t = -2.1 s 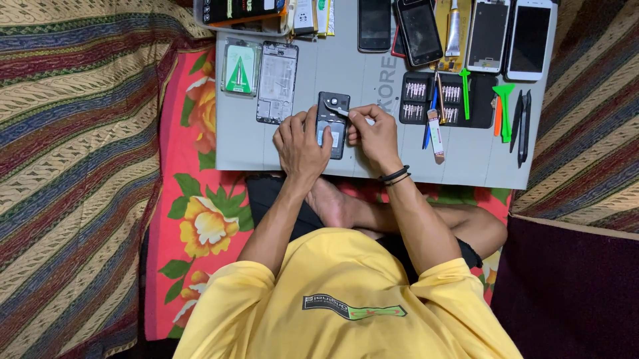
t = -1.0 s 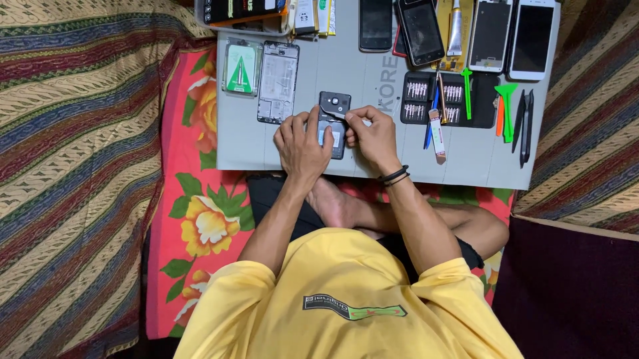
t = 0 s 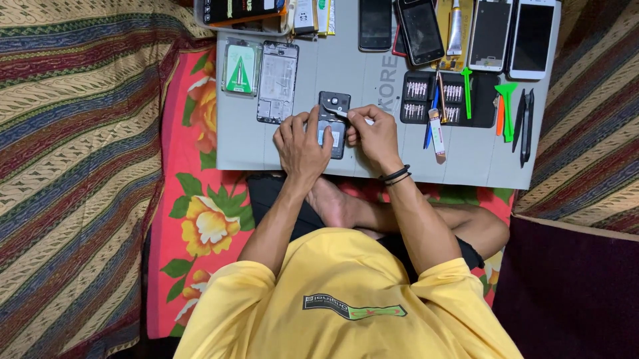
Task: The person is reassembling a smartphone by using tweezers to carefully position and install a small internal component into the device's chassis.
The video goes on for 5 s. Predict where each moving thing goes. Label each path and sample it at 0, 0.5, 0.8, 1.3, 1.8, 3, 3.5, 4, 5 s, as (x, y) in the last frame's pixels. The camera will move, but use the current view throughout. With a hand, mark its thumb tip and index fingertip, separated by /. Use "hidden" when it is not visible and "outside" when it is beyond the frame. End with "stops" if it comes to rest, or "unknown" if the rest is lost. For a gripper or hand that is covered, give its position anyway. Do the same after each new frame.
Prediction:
metal tweezers: (346, 116) (346, 117) (346, 116) (346, 117) (346, 116) (348, 115) (348, 116) (348, 115) (402, 114)
right hand: (352, 114)/(349, 115) (350, 115)/(347, 116) (349, 115)/(347, 116) (351, 115)/(348, 117) (350, 115)/(347, 117) (353, 114)/(351, 116) (354, 114)/(351, 116) (353, 114)/(351, 116) (405, 115)/(406, 110)

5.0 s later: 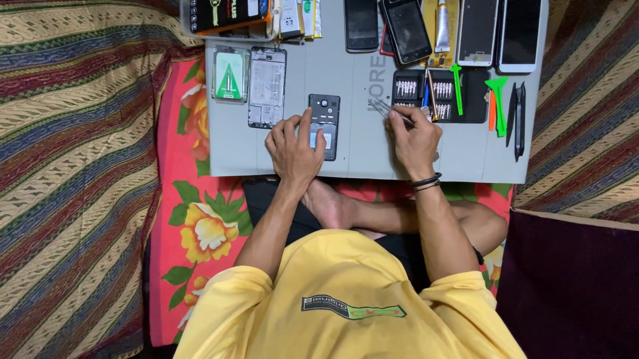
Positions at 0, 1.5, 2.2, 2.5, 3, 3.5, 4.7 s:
metal tweezers: (392, 113) (384, 105) (338, 125) (336, 124) (336, 124) (350, 118) (391, 116)
right hand: (395, 114)/(395, 108) (388, 102)/(385, 101) (342, 123)/(339, 124) (340, 121)/(337, 123) (339, 121)/(336, 123) (356, 118)/(352, 117) (395, 117)/(394, 114)

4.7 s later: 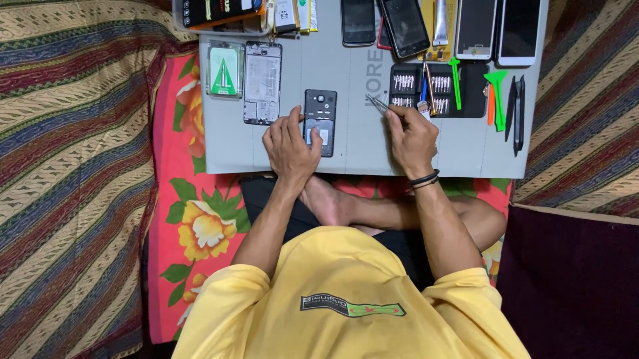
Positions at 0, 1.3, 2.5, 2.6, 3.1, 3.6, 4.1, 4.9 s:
metal tweezers: (388, 111) (346, 118) (371, 141) (371, 140) (370, 140) (370, 130) (345, 123) (343, 120)
left hand: (313, 128)/(300, 106) (314, 127)/(305, 109) (313, 126)/(306, 110) (314, 126)/(307, 110) (314, 127)/(307, 110) (314, 127)/(307, 111) stops
right hand: (393, 112)/(392, 109) (357, 118)/(355, 118) (373, 141)/(372, 137) (374, 141)/(372, 138) (373, 139)/(372, 139) (376, 127)/(374, 130) (350, 117)/(348, 121) (348, 115)/(346, 120)

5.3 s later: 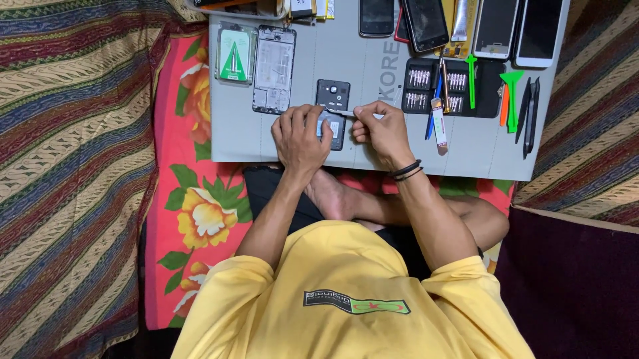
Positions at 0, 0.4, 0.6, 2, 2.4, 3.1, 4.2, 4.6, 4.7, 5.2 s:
metal tweezers: (354, 114) (354, 114) (355, 113) (374, 109) (381, 107) (409, 103) (404, 110) stops
left hand: (325, 119)/(321, 107) (325, 119)/(322, 107) (325, 118)/(323, 107) (325, 118)/(322, 106) (314, 122)/(320, 108) (333, 100)/(336, 97) (335, 122)/(319, 92) stops
right hand: (359, 110)/(356, 114) (360, 110)/(357, 114) (359, 110)/(357, 114) (377, 105)/(375, 109) (389, 103)/(384, 105) (415, 101)/(409, 99) (403, 111)/(406, 108) stops

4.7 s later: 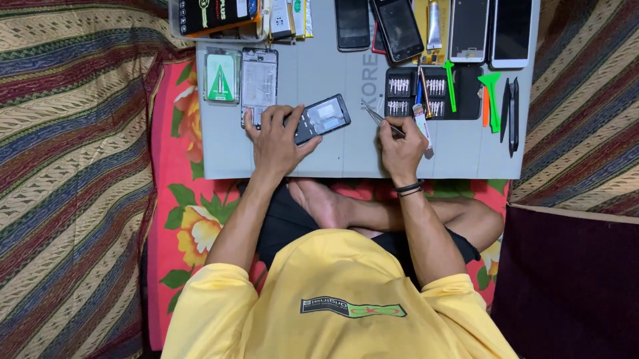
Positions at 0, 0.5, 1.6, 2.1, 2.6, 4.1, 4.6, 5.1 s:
metal tweezers: (384, 122) (382, 119) (374, 116) (349, 110) (349, 110) (387, 116) stops
right hand: (386, 122)/(387, 122) (382, 121)/(383, 119) (372, 113)/(371, 113) (352, 107)/(350, 109) (352, 108)/(350, 108) (387, 117)/(388, 114) stops

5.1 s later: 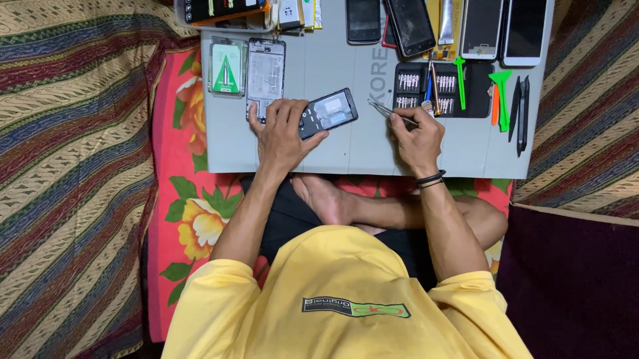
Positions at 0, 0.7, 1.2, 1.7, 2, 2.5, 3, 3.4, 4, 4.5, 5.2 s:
metal tweezers: (393, 114) (392, 113) (388, 120) (369, 132) (368, 132) (367, 131) (372, 137) (364, 139) (363, 140) (362, 139) (368, 135)
right hand: (396, 116)/(397, 112) (392, 114)/(393, 111) (388, 119)/(388, 118) (371, 131)/(369, 131) (370, 130)/(369, 131) (369, 130)/(368, 130) (371, 138)/(373, 134) (365, 139)/(364, 136) (366, 139)/(363, 138) (366, 140)/(363, 139) (370, 138)/(371, 135)

